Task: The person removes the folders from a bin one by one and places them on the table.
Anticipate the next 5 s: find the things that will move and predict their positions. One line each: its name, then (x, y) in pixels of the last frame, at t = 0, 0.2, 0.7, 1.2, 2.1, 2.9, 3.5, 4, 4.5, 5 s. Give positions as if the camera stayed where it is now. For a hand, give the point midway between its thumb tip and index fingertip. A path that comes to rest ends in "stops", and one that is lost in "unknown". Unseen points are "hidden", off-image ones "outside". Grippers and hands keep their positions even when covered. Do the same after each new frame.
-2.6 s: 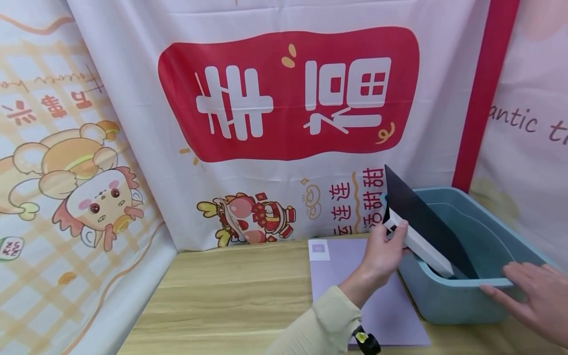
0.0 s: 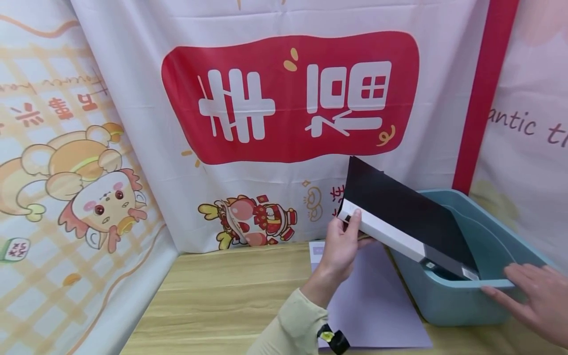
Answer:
black folder with white spine: (405, 220) (403, 219) (396, 216) (387, 215) (370, 216) (346, 218) (335, 221) (322, 223) (314, 229) (303, 236)
left hand: (360, 212) (357, 210) (344, 209) (330, 206) (304, 206) (281, 208) (269, 212) (258, 211) (250, 214) (242, 223)

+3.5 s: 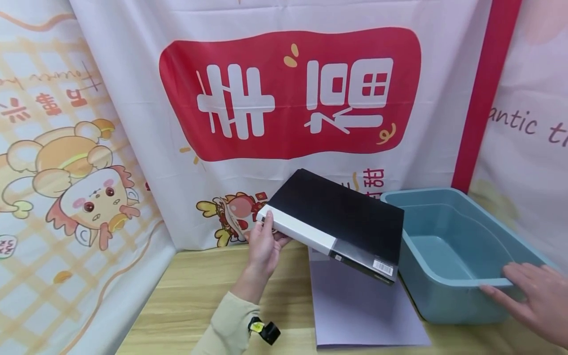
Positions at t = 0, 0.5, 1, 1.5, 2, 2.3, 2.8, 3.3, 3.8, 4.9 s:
black folder with white spine: (335, 220) (322, 221) (313, 227) (302, 235) (297, 242) (293, 247) (285, 259) (276, 271) (270, 277) (261, 290)
left hand: (268, 210) (256, 209) (248, 212) (240, 221) (235, 223) (231, 224) (226, 228) (221, 236) (215, 240) (217, 244)

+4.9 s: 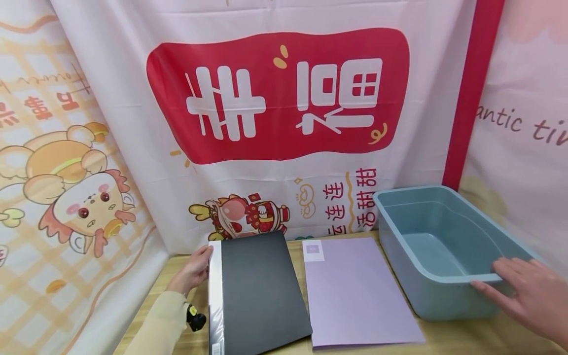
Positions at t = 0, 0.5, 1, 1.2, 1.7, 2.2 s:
left hand: (211, 247) (211, 245) (223, 251) (224, 252) (228, 265) (226, 268)

